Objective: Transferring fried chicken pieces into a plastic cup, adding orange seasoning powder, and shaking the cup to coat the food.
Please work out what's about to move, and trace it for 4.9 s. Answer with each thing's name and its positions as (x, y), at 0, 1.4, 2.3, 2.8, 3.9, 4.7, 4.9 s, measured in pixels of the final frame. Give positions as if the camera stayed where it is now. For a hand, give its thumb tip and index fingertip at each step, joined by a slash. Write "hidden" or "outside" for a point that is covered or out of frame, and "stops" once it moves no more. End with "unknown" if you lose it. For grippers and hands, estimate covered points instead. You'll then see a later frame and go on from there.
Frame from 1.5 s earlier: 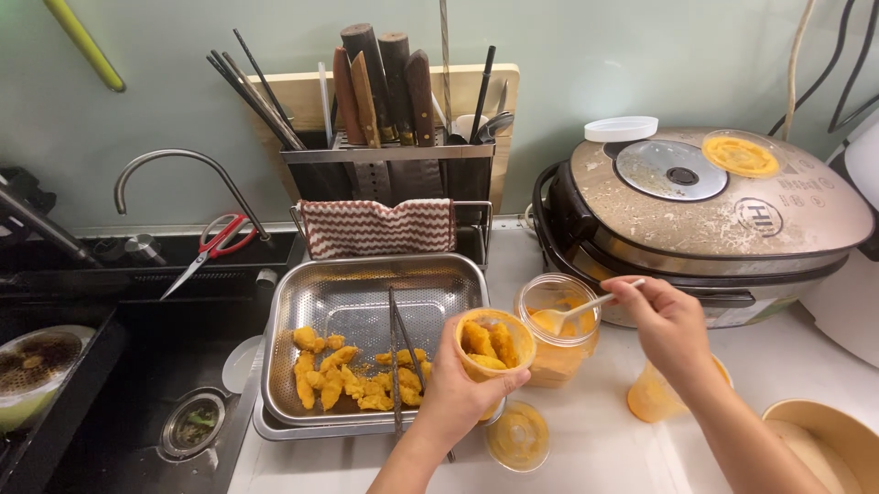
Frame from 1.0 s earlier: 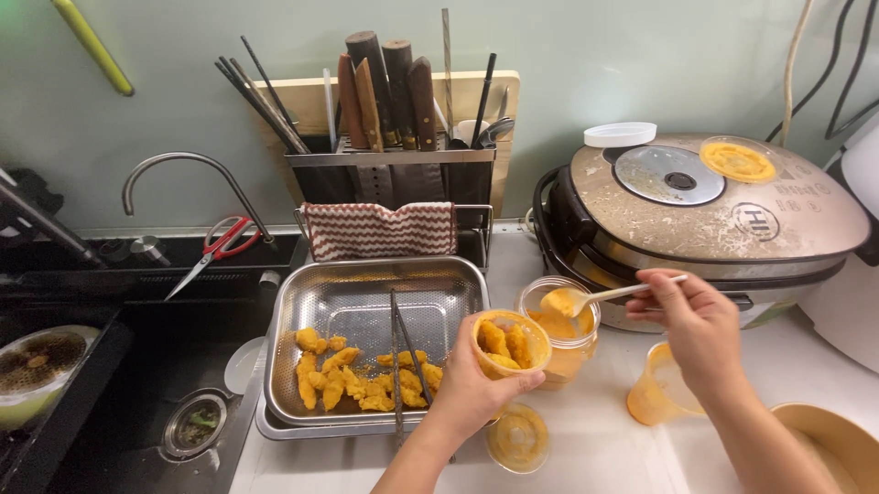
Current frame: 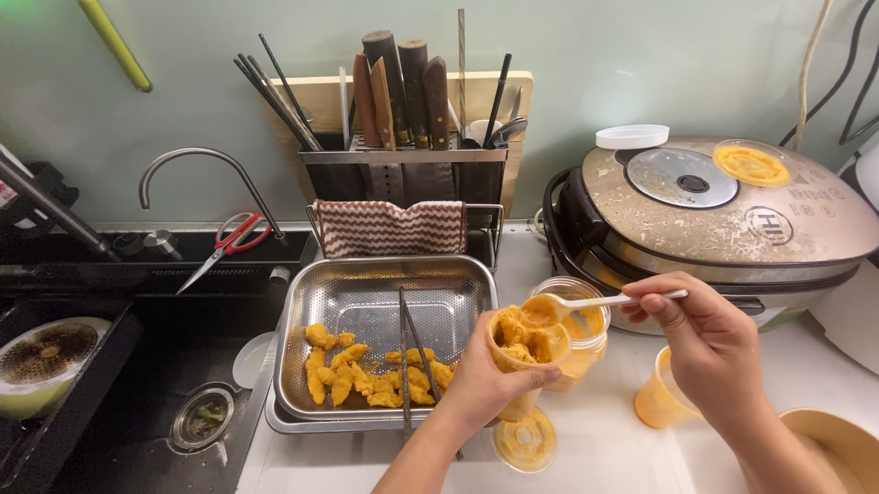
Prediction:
plastic cup of fried chicken: (526, 350) (488, 340) (505, 341) (485, 343) (557, 436) stops
white plastic spoon: (599, 302) (577, 313) (599, 277) hidden hidden hidden hidden
round orange-stained cup lid: (523, 439) (523, 439) (523, 439) (523, 439) (564, 417) (572, 427) (575, 427)
left hand: (557, 373)/(525, 317) (520, 350)/(487, 307) (537, 357)/(501, 307) (515, 361)/(487, 310) (547, 454)/(531, 415) (536, 410)/(545, 402) (535, 406)/(543, 399)
right hand: (648, 301)/(631, 292) (582, 302)/(575, 301) (641, 276)/(631, 268) (542, 476)/(542, 447) (591, 401)/(591, 381) (557, 461)/(554, 380) (549, 471)/(553, 384)

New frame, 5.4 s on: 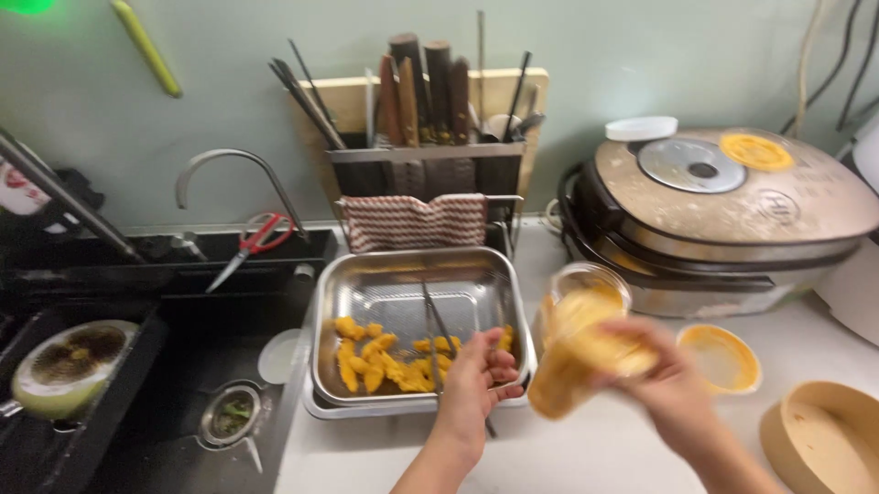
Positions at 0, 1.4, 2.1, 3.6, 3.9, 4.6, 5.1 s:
plastic cup of fried chicken: (580, 360) (417, 333) (415, 337) (446, 296) (418, 334) (434, 309) (426, 323)
round orange-stained cup lid: (608, 336) (433, 286) (430, 290) (471, 259) (436, 286) (453, 268) (444, 279)
left hand: (482, 339)/(505, 338) (343, 322)/(383, 316) (347, 319)/(385, 315) (345, 320)/(382, 313) (351, 318)/(386, 313) stops
right hand: (604, 375)/(605, 329) (451, 316)/(458, 286) (442, 307)/(445, 290) (482, 281)/(473, 264) (467, 297)/(462, 279) (472, 289)/(469, 268) (458, 304)/(468, 282)

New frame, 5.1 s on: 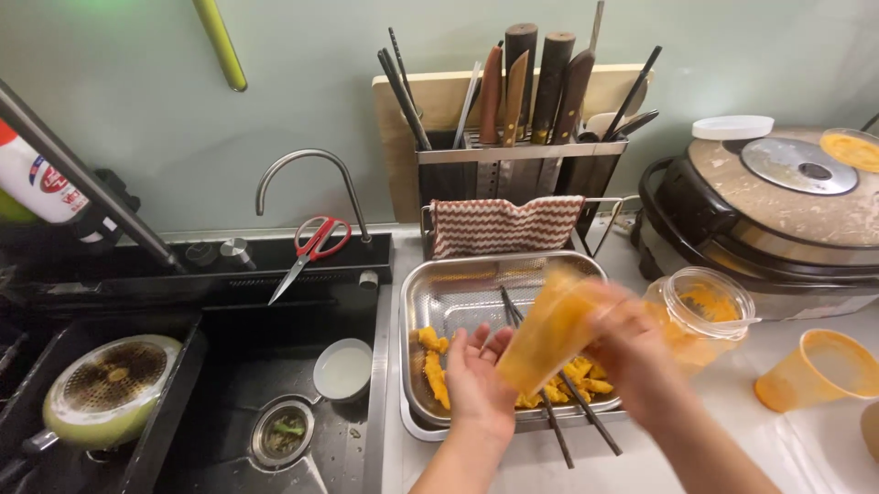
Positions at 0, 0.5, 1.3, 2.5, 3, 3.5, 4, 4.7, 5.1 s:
plastic cup of fried chicken: (552, 333) (542, 342) (539, 345) (544, 348) (541, 349) (539, 349) (545, 352) (585, 312) (545, 349)
round orange-stained cup lid: (586, 287) (571, 299) (572, 298) (571, 300) (574, 304) (572, 305) (575, 305) (632, 276) (577, 308)
left hand: (462, 330)/(489, 328) (465, 324)/(496, 319) (469, 329)/(497, 326) (448, 329)/(500, 319) (452, 330)/(502, 323) (455, 330)/(502, 322) (456, 329)/(505, 320) (480, 326)/(508, 323) (473, 330)/(508, 327)
right hand: (599, 314)/(592, 288) (582, 325)/(570, 293) (581, 320)/(572, 298) (582, 326)/(573, 300) (585, 327)/(576, 301) (583, 328)/(572, 302) (587, 330)/(578, 305) (623, 305)/(607, 291) (590, 335)/(584, 308)

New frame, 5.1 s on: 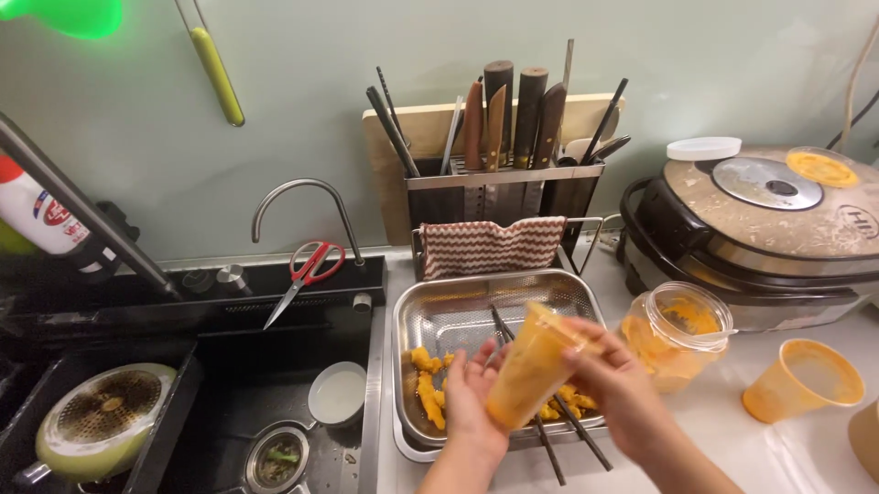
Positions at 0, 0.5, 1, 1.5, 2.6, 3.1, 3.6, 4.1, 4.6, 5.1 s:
plastic cup of fried chicken: (532, 366) (523, 365) (538, 334) (535, 352) (533, 361) (527, 362) (531, 368) (527, 365) (527, 365) (541, 344)
round orange-stained cup lid: (560, 325) (557, 327) (569, 300) (570, 304) (567, 318) (561, 318) (564, 328) (558, 324) (557, 322) (577, 301)
left hand: (462, 350)/(496, 346) (445, 351)/(489, 346) (548, 373)/(510, 329) (456, 338)/(511, 337) (437, 347)/(483, 339) (434, 344)/(478, 339) (441, 348)/(484, 344) stops
right hand: (574, 352)/(568, 326) (557, 350)/(555, 331) (573, 325)/(567, 293) (577, 333)/(576, 312) (579, 336)/(567, 314) (578, 338)/(561, 316) (573, 348)/(562, 325) (563, 343)/(554, 320) (569, 341)/(558, 319) (598, 321)/(576, 311)

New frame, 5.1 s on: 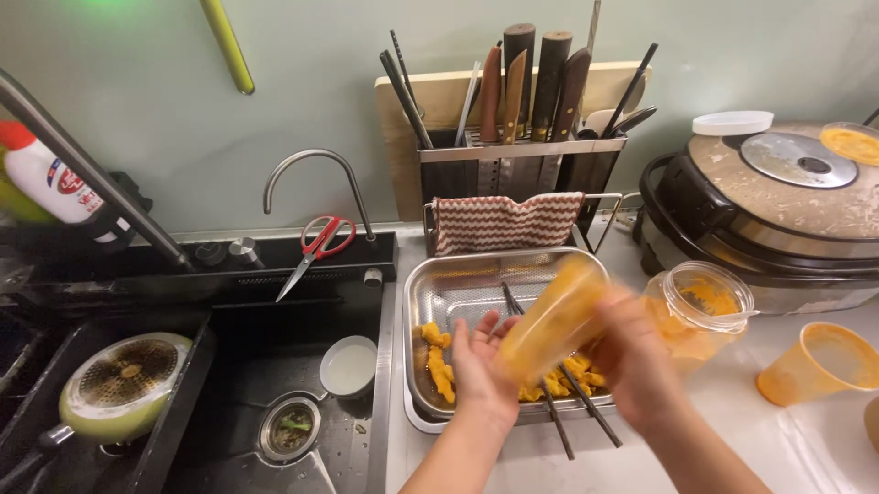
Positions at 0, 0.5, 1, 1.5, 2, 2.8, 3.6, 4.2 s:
plastic cup of fried chicken: (555, 320) (579, 303) (556, 318) (555, 339) (577, 309) (569, 328) (552, 351) (548, 346)
round orange-stained cup lid: (593, 277) (626, 269) (588, 288) (590, 286) (627, 268) (610, 282) (582, 309) (581, 307)
left hand: (457, 322)/(495, 316) (460, 320)/(495, 317) (545, 342)/(526, 314) (471, 308)/(534, 309) (455, 318)/(513, 308) (460, 319)/(509, 315) (464, 324)/(509, 320) (476, 323)/(507, 323)
right hand: (615, 298)/(592, 287) (632, 289)/(613, 271) (599, 323)/(587, 274) (595, 314)/(592, 291) (640, 295)/(611, 273) (630, 305)/(597, 288) (615, 314)/(597, 298) (584, 328)/(574, 303)

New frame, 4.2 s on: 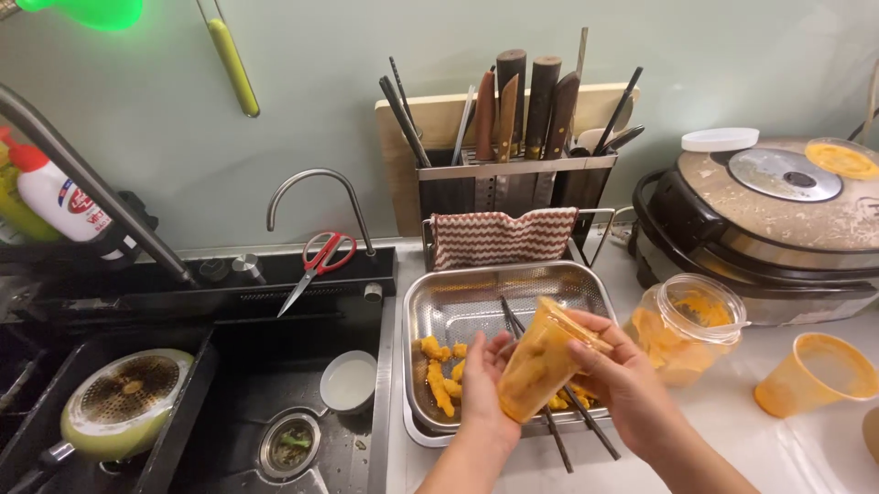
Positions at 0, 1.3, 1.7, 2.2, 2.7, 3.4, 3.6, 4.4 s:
plastic cup of fried chicken: (544, 361) (542, 363) (587, 320) (583, 321) (579, 327) (556, 350) (598, 311) (588, 324)
round orange-stained cup lid: (575, 322) (575, 321) (635, 283) (629, 285) (621, 288) (591, 311) (648, 271) (634, 286)
left hand: (474, 339)/(504, 339) (450, 335)/(503, 328) (457, 338)/(505, 333) (458, 337)/(504, 330) (474, 335)/(504, 335) (507, 338)/(559, 389) (489, 329)/(562, 365) (456, 338)/(512, 331)
right hand: (579, 342)/(568, 318) (583, 346)/(570, 317) (647, 308)/(619, 285) (642, 307)/(612, 289) (635, 314)/(609, 300) (609, 346)/(600, 291) (664, 305)/(637, 280) (646, 313)/(624, 293)

